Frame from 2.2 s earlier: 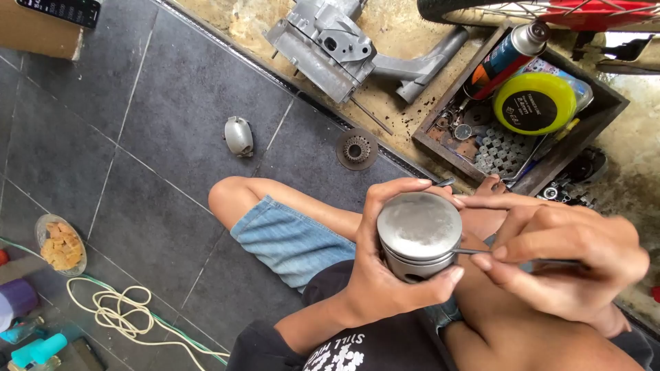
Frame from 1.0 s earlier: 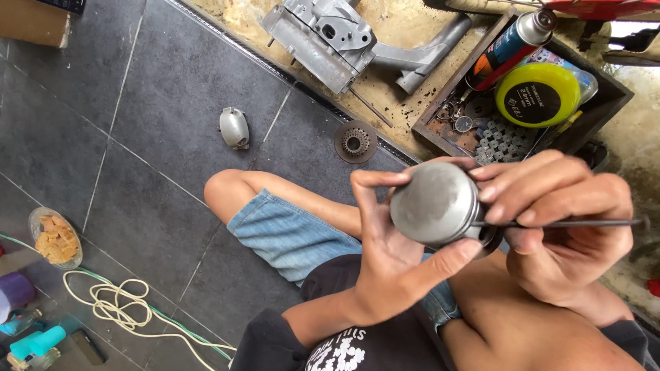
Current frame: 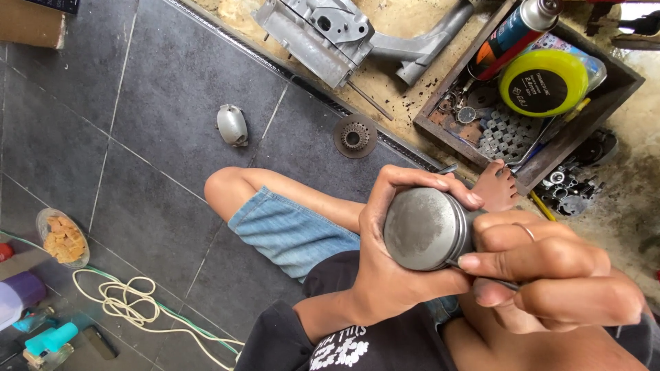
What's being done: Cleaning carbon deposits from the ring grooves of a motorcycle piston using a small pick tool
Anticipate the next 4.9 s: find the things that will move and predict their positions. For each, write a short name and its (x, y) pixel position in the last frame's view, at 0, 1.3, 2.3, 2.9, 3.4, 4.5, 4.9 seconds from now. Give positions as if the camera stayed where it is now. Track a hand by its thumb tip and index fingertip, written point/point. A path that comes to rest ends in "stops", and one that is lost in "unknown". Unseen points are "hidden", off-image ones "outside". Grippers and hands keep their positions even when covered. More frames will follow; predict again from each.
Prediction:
gray metal piston: (430, 229) (426, 223) (418, 226) (419, 229) (410, 227) (413, 230) (419, 242)
long dark nail used as a pick: (505, 281) (548, 235) (527, 245) (523, 228) (518, 250) (517, 244) (531, 261)
left hand: (474, 280)/(437, 188) (468, 256)/(438, 187) (460, 258)/(430, 190) (462, 257)/(432, 195) (455, 253)/(420, 191) (456, 263)/(426, 196) (458, 277)/(434, 210)
right hand: (488, 303)/(548, 295) (480, 216)/(521, 252) (463, 235)/(497, 268) (473, 208)/(508, 248) (469, 234)/(494, 265) (466, 228)/(500, 264) (479, 246)/(509, 277)

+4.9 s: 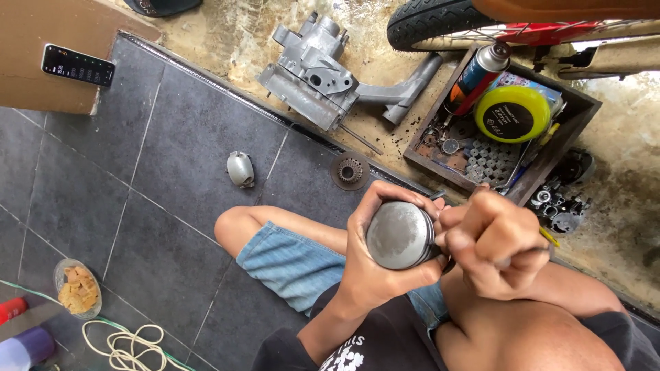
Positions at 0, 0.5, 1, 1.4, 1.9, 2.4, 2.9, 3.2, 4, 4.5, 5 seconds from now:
long dark nail used as a pick: (500, 248) (505, 232) (492, 237) (492, 265) (493, 270) (527, 262) (495, 257) (488, 253) (486, 251) (484, 277) (492, 252)
left hand: (438, 265)/(413, 207) (438, 265)/(415, 206) (437, 267)/(412, 207) (435, 268)/(411, 206) (437, 278)/(414, 212) (424, 280)/(400, 203) (434, 258)/(409, 190) (436, 258)/(406, 192) (428, 257)/(401, 201) (434, 268)/(403, 207) (428, 267)/(401, 209)
right hand: (456, 240)/(484, 265) (460, 214)/(484, 243) (459, 219)/(487, 250) (456, 249)/(525, 281) (445, 255)/(481, 279) (479, 241)/(508, 270) (447, 242)/(482, 270) (437, 238)/(467, 269) (440, 238)/(462, 268) (427, 257)/(464, 288) (442, 234)/(477, 261)

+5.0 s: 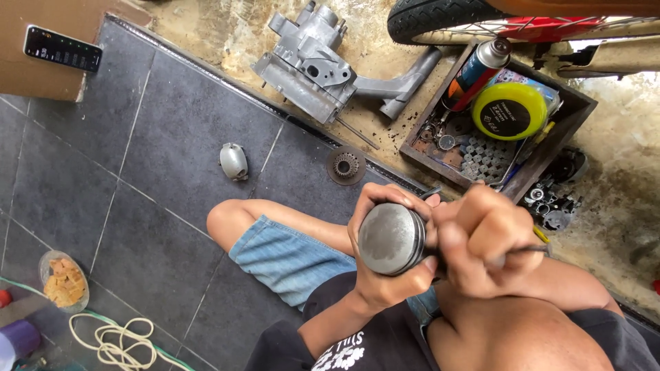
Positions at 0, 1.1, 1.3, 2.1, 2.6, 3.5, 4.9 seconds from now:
long dark nail used as a pick: (493, 250) (485, 247) (485, 244) (477, 237) (469, 245) (487, 233) (468, 260)
left hand: (428, 265)/(403, 206) (435, 268)/(414, 216) (430, 267)/(411, 214) (420, 264)/(408, 212) (419, 273)/(412, 216) (423, 269)/(411, 216) (441, 248)/(412, 200)
right hand: (443, 231)/(478, 260) (430, 232)/(470, 267) (432, 220)/(474, 267) (433, 222)/(470, 260) (419, 230)/(466, 269) (437, 210)/(473, 251) (414, 241)/(453, 273)

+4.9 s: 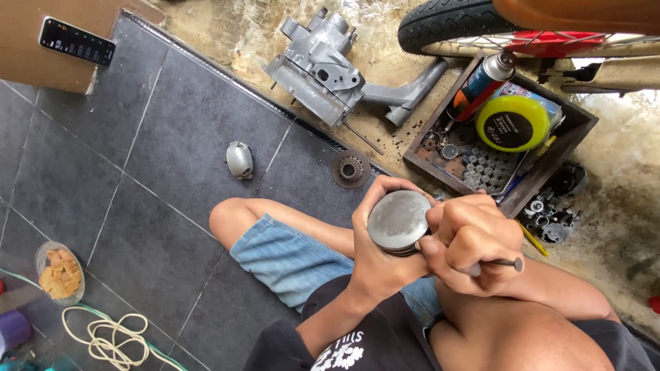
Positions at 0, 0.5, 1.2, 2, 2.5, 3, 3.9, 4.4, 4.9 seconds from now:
gray metal piston: (400, 224) (400, 223) (406, 226) (425, 242) (405, 215) (406, 220) (406, 239) (400, 238) (401, 240)
long dark nail used as a pick: (476, 256) (478, 245) (493, 244) (520, 221) (474, 248) (502, 224) (500, 230) (492, 253) (491, 236)
left hand: (450, 243)/(421, 197) (446, 241)/(423, 195) (444, 256)/(418, 195) (444, 268)/(421, 201) (404, 237)/(413, 176) (392, 224)/(410, 176) (399, 246)/(421, 201) (389, 244)/(418, 204) (391, 243)/(419, 205)
right hand: (423, 236)/(460, 269) (429, 229)/(467, 263) (456, 226)/(486, 255) (476, 205)/(509, 241) (423, 228)/(454, 261) (462, 211)/(493, 241) (453, 211)/(486, 245) (435, 239)/(472, 267) (440, 219)/(478, 249)

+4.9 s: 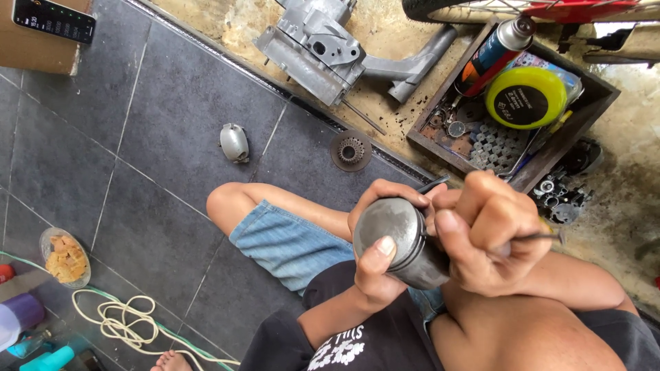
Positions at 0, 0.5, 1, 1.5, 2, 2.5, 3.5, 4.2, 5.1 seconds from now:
gray metal piston: (399, 242) (405, 235) (404, 207) (399, 200) (405, 205) (402, 205) (397, 207) (391, 202) (390, 205)
long dark nail used as a pick: (497, 238) (490, 204) (484, 211) (480, 243) (492, 233) (488, 240) (475, 253) (463, 258) (463, 241)
left hand: (389, 247)/(419, 204) (380, 227)/(410, 196) (396, 204)/(416, 165) (403, 197)/(405, 157) (413, 203)/(414, 164) (417, 204)/(414, 167) (416, 201)/(423, 176) (406, 194)/(415, 172) (406, 197)/(410, 175)
right hand: (442, 219)/(482, 251) (443, 193)/(486, 226) (422, 215)/(451, 198) (427, 228)/(434, 241) (445, 210)/(448, 229) (437, 223)/(445, 238) (413, 225)/(436, 243) (409, 219)/(418, 219) (416, 214)/(431, 242)

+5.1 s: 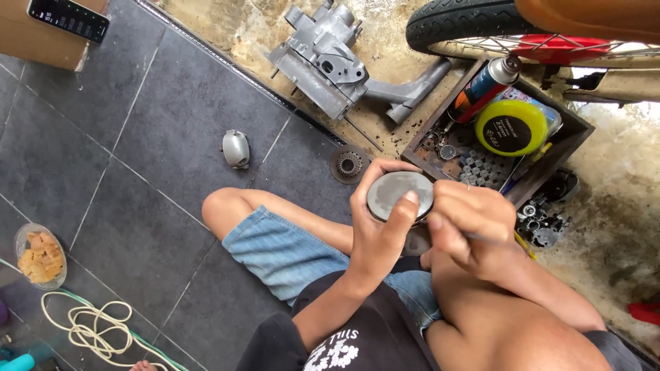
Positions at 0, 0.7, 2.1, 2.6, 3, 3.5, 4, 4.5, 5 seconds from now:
gray metal piston: (401, 203) (399, 202) (400, 211) (384, 204) (383, 212) (380, 216) (378, 211) (378, 209) (391, 197)
long dark nail used as a pick: (471, 236) (464, 260) (541, 181) (471, 221) (434, 261) (469, 277) (457, 259) (469, 243) (477, 229)
left hand: (417, 195)/(420, 177) (414, 195)/(420, 175) (383, 196)/(407, 164) (372, 205)/(376, 164) (373, 221)/(373, 174) (386, 222)/(379, 177) (385, 211)/(383, 175) (384, 209)/(382, 174) (397, 185)/(408, 160)
right hand: (429, 207)/(439, 238) (415, 219)/(434, 241) (502, 197)/(532, 162) (423, 226)/(452, 209) (414, 256)/(463, 270) (415, 251)/(448, 277) (412, 246)/(441, 267) (418, 222)/(448, 253) (428, 200)/(457, 244)

